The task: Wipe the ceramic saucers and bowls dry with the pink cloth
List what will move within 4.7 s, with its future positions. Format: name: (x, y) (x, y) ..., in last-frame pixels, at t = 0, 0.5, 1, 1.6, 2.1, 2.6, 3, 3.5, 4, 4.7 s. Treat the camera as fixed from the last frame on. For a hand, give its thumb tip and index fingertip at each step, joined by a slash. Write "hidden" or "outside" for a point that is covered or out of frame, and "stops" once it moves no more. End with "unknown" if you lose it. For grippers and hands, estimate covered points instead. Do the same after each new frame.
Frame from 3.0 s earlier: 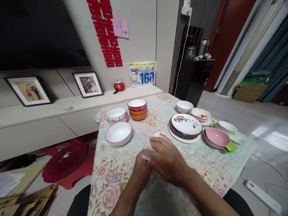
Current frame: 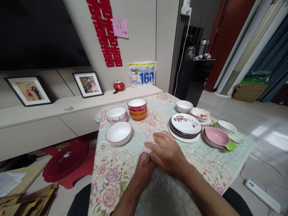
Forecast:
white bowl with red rim and base: (158, 146) (158, 146) (166, 153) (160, 145) (151, 144) (149, 144) (150, 144) (151, 145) (149, 143) (152, 144)
pale pink cloth: (150, 143) (148, 143) (166, 132) (149, 146) (165, 137) (160, 139) (162, 140) (165, 144) (152, 140) (165, 136)
left hand: (162, 158)/(162, 153) (159, 156)/(159, 153) (165, 163)/(165, 158) (162, 158)/(162, 152) (150, 146)/(149, 133) (148, 146)/(146, 133) (149, 146)/(149, 134) (150, 147)/(150, 134) (154, 149)/(152, 136) (155, 150)/(153, 136)
right hand: (151, 152)/(146, 145) (151, 153)/(145, 146) (168, 129)/(162, 129) (149, 155)/(144, 149) (163, 137)/(160, 131) (162, 140)/(159, 142) (163, 140)/(161, 143) (162, 142)/(159, 144) (153, 153)/(146, 150) (166, 138)/(165, 129)

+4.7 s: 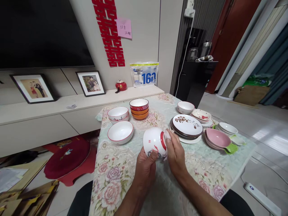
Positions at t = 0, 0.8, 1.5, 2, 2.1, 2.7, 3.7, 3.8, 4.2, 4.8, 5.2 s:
white bowl with red rim and base: (155, 144) (163, 144) (165, 147) (164, 142) (161, 144) (153, 144) (152, 142) (152, 142) (152, 142) (152, 141) (154, 141)
pale pink cloth: (167, 136) (175, 150) (183, 155) (178, 158) (176, 160) (161, 144) (154, 144) (154, 146) (154, 145) (151, 147) (152, 147)
left hand: (157, 149)/(155, 135) (168, 160)/(165, 158) (157, 156)/(160, 163) unknown
right hand: (168, 138)/(167, 129) (172, 130)/(166, 129) (171, 141)/(165, 133) (168, 139)/(166, 135) (166, 140)/(164, 135) (163, 142)/(159, 133) (156, 158)/(147, 156) (156, 158)/(146, 157) (155, 161)/(145, 157) (155, 161)/(145, 160) (154, 157)/(149, 159)

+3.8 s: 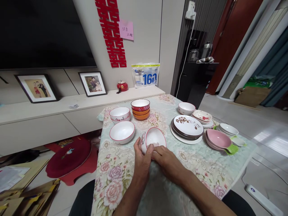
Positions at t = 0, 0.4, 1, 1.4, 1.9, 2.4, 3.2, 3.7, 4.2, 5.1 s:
pale pink cloth: (155, 146) (155, 145) (152, 147) (153, 146) (154, 146) (155, 145) (154, 148) (156, 151) (153, 146) (174, 138)
right hand: (157, 158)/(147, 156) (156, 160)/(146, 157) (156, 161)/(147, 159) (155, 156)/(150, 158) (157, 157)/(149, 157) (158, 157)/(149, 156) (154, 158)/(147, 154) (156, 157)/(149, 154) (156, 157)/(147, 155) (173, 139)/(167, 136)

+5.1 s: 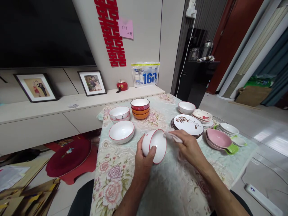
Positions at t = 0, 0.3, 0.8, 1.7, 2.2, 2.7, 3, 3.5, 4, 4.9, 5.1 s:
white bowl with red rim and base: (154, 146) (158, 152) (160, 152) (163, 157) (156, 151) (163, 156) (159, 157) (159, 149) (158, 156) (158, 156) (154, 151)
pale pink cloth: (174, 137) (155, 140) (168, 137) (164, 141) (168, 150) (167, 140) (161, 143) (169, 151) (161, 142) (164, 141) (166, 151)
left hand: (154, 145)/(145, 136) (159, 150)/(153, 137) (162, 154)/(154, 137) (166, 156)/(158, 140) (156, 149)/(145, 136) (164, 154)/(151, 136) (160, 151)/(149, 136) (160, 150)/(146, 136) (158, 150)/(150, 137) (158, 150)/(151, 138) (152, 147)/(145, 137)
right hand: (173, 139)/(167, 136) (160, 155)/(153, 142) (170, 140)/(164, 130) (170, 144)/(161, 139) (166, 139)/(165, 134) (172, 141)/(165, 136) (166, 144)/(159, 138) (168, 138)/(167, 137) (166, 143)/(160, 137) (167, 143)/(162, 136) (165, 140)/(164, 137)

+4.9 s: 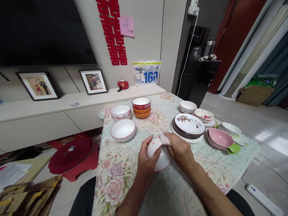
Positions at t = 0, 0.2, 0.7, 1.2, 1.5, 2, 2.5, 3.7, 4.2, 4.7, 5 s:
white bowl with red rim and base: (159, 154) (156, 150) (156, 144) (161, 150) (162, 147) (159, 144) (156, 143) (163, 147) (157, 150) (162, 149) (159, 149)
pale pink cloth: (165, 140) (167, 150) (172, 137) (159, 143) (157, 147) (166, 147) (176, 147) (179, 151) (155, 140) (169, 132) (154, 143)
left hand: (160, 148)/(152, 137) (154, 146)/(147, 135) (144, 140)/(150, 134) (156, 146)/(157, 138) (153, 145)/(154, 137) (155, 146)/(149, 137) (142, 140)/(147, 134) (171, 163)/(168, 160) (162, 150)/(160, 148) (162, 152)/(163, 145) (164, 153)/(163, 146)
right hand: (168, 142)/(163, 135) (166, 139)/(166, 136) (173, 138)/(169, 127) (163, 143)/(159, 142) (160, 155)/(157, 159) (160, 155)/(157, 158) (173, 137)/(168, 132) (176, 130)/(168, 128) (159, 150)/(153, 148) (170, 135)/(165, 134) (159, 150)/(150, 147)

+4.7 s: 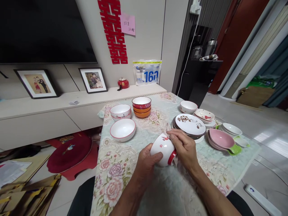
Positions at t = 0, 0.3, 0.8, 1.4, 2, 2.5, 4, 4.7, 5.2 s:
white bowl with red rim and base: (163, 150) (160, 149) (164, 149) (163, 158) (166, 152) (167, 157) (160, 155) (170, 152) (166, 157)
pale pink cloth: (170, 132) (155, 144) (180, 154) (161, 145) (179, 146) (173, 138) (159, 144) (190, 161) (170, 138)
left hand: (163, 153)/(164, 146) (165, 154)/(164, 146) (159, 149)/(161, 145) (165, 156)/(164, 154) (159, 152)/(157, 154) (165, 157)/(163, 157) (165, 156)/(163, 151) (158, 152)/(164, 151) (166, 158)/(162, 156)
right hand: (171, 135)/(166, 134) (160, 150)/(151, 147) (174, 129)/(167, 132) (163, 141)/(159, 142) (176, 128)/(169, 132) (172, 132)/(169, 138) (164, 144)/(156, 140) (180, 127)/(176, 133) (173, 135)/(165, 135)

